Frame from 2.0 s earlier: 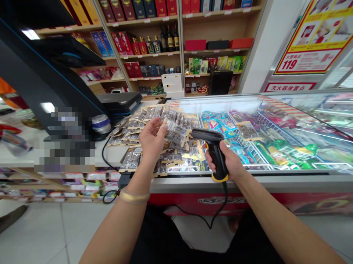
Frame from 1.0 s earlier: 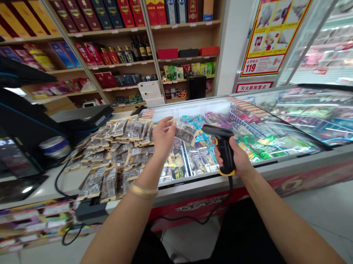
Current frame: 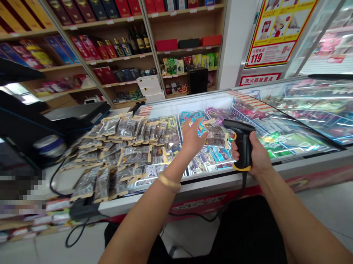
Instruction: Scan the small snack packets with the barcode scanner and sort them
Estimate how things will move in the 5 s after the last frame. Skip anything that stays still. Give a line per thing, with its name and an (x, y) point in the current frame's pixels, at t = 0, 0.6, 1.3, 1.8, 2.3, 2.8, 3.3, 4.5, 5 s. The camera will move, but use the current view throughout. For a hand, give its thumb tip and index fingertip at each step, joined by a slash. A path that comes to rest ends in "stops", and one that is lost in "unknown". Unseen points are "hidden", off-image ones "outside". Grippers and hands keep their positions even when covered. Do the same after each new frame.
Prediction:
black and yellow barcode scanner: (242, 139) (177, 159) (175, 160) (173, 160) (186, 155) (253, 137) (253, 138) (194, 156) (224, 142)
small clear snack packet with tan edges: (138, 155) (139, 156) (131, 154) (132, 154) (132, 145) (216, 131) (221, 128) (210, 133) hidden
small clear snack packet with tan edges: hidden hidden hidden hidden hidden hidden hidden (147, 159) (184, 132)
left hand: (207, 133)/(201, 119) (142, 156)/(128, 144) (136, 152)/(122, 145) (135, 152)/(123, 147) (139, 145)/(124, 138) (220, 136)/(206, 120) (230, 139)/(218, 120) (156, 162)/(153, 149) (184, 129)/(181, 132)
right hand: (249, 129)/(232, 137) (176, 150)/(170, 157) (175, 152)/(167, 160) (175, 152)/(166, 162) (189, 146)/(178, 155) (261, 123)/(245, 136) (262, 124)/(245, 134) (197, 144)/(186, 153) (230, 132)/(216, 140)

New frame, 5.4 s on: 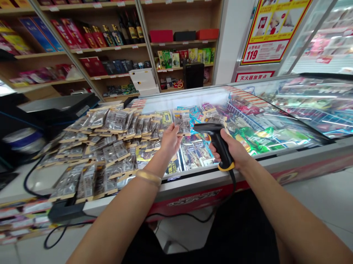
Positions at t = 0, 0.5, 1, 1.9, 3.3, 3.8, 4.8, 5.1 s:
black and yellow barcode scanner: (217, 141) (215, 141) (217, 140) (247, 128) (159, 163) (163, 160) (216, 142) (213, 142)
small clear snack packet with tan edges: (182, 122) (181, 122) (182, 122) (218, 118) stops
small clear snack packet with tan edges: (67, 183) (67, 183) (67, 183) (67, 183) (73, 183) (41, 179) (176, 123) (177, 125)
left hand: (180, 125)/(179, 121) (178, 126)/(177, 119) (184, 128)/(176, 118) (225, 129)/(211, 110) (78, 186)/(64, 177) (44, 187)/(34, 181) (177, 129)/(176, 123) (177, 129)/(175, 119)
right hand: (218, 127)/(207, 139) (215, 127)/(206, 141) (220, 125)/(209, 137) (256, 113)/(238, 125) (158, 150)/(153, 161) (163, 149)/(156, 157) (217, 126)/(205, 139) (210, 127)/(202, 141)

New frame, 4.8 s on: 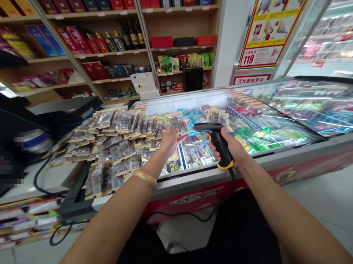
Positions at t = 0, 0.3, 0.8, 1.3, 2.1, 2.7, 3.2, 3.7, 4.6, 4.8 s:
black and yellow barcode scanner: (217, 140) (214, 140) (218, 138) (256, 125) (253, 128) (181, 152) (180, 153) (209, 140) stops
small clear snack packet with tan edges: (178, 124) (179, 125) (183, 125) (216, 115) (220, 115) stops
small clear snack packet with tan edges: (95, 180) (95, 180) (95, 180) (95, 180) (95, 180) (100, 179) (92, 177) (164, 127) (177, 126) (177, 126)
left hand: (179, 129)/(178, 123) (179, 129)/(178, 120) (182, 130)/(181, 123) (223, 121)/(215, 110) (219, 121)/(212, 105) (101, 172)/(88, 163) (100, 176)/(74, 165) (167, 127)/(166, 123) (177, 125)/(177, 122) (177, 125)/(176, 123)
right hand: (218, 125)/(206, 137) (211, 127)/(204, 140) (221, 122)/(208, 135) (265, 110)/(246, 122) (262, 115)/(244, 126) (182, 141)/(173, 150) (181, 142)/(174, 152) (211, 127)/(201, 139) stops

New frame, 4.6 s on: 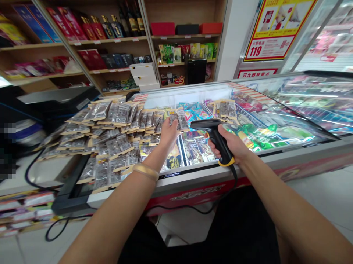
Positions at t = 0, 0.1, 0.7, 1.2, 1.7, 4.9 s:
black and yellow barcode scanner: (215, 136) (215, 136) (223, 133) (255, 128) (244, 128) (248, 126)
small clear snack packet with tan edges: (178, 120) (178, 120) (183, 121) (211, 115) stops
left hand: (178, 119)/(178, 116) (178, 119)/(178, 117) (182, 118)/(180, 115) (209, 116)/(208, 110) (180, 120)/(180, 110) unknown
right hand: (215, 121)/(204, 136) (214, 121)/(204, 136) (226, 117)/(211, 129) (263, 111)/(242, 122) (250, 114)/(232, 125) (256, 109)/(235, 120)

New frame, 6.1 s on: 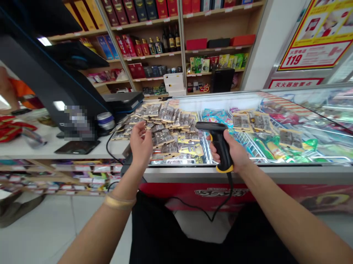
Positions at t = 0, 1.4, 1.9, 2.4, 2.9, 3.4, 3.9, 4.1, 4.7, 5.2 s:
black and yellow barcode scanner: (218, 142) (225, 145) (264, 141) (259, 143) (284, 129) (287, 129) (236, 138) (216, 144) (215, 145) (220, 146)
small clear snack packet with tan edges: hidden (179, 129) (221, 119) (219, 124) (239, 111) (242, 117) (247, 119) stops
small clear snack packet with tan edges: hidden hidden hidden hidden hidden hidden hidden (168, 143) (170, 144) (181, 124)
left hand: (151, 131)/(147, 123) (180, 142)/(170, 126) (217, 132)/(217, 119) (215, 134)/(214, 121) (235, 120)/(232, 109) (241, 125)/(240, 115) (176, 131)/(174, 122) (170, 144)/(163, 134) (170, 148)/(163, 138) (181, 134)/(177, 127)
right hand: (222, 127)/(209, 139) (233, 136)/(215, 143) (268, 128)/(252, 139) (261, 128)/(250, 140) (295, 115)/(269, 124) (302, 116)/(278, 127) (243, 125)/(226, 136) (221, 132)/(207, 141) (219, 134)/(205, 142) (224, 136)/(210, 144)

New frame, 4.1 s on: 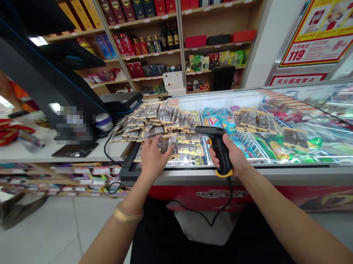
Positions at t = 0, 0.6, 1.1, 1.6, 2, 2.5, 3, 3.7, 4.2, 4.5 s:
black and yellow barcode scanner: (217, 145) (216, 147) (222, 148) (231, 150) (232, 150) (294, 131) (296, 131) (231, 146) (219, 151) (219, 151)
small clear snack packet with tan edges: (168, 144) (170, 145) (180, 125) (192, 127) (193, 127) (242, 110) (254, 116) (249, 119) stops
left hand: (169, 145)/(162, 135) (169, 149)/(162, 139) (180, 135)/(177, 128) (191, 135)/(188, 127) (190, 135)/(186, 127) (238, 116)/(231, 99) (250, 123)/(246, 112) (173, 140)/(171, 132) (178, 151)/(171, 136) (180, 155)/(172, 137)
right hand: (223, 133)/(208, 142) (220, 135)/(205, 143) (226, 137)/(211, 146) (232, 136)/(223, 150) (231, 135)/(220, 149) (308, 114)/(279, 127) (310, 116)/(285, 128) (237, 134)/(221, 144) (222, 139)/(211, 150) (224, 141)/(212, 151)

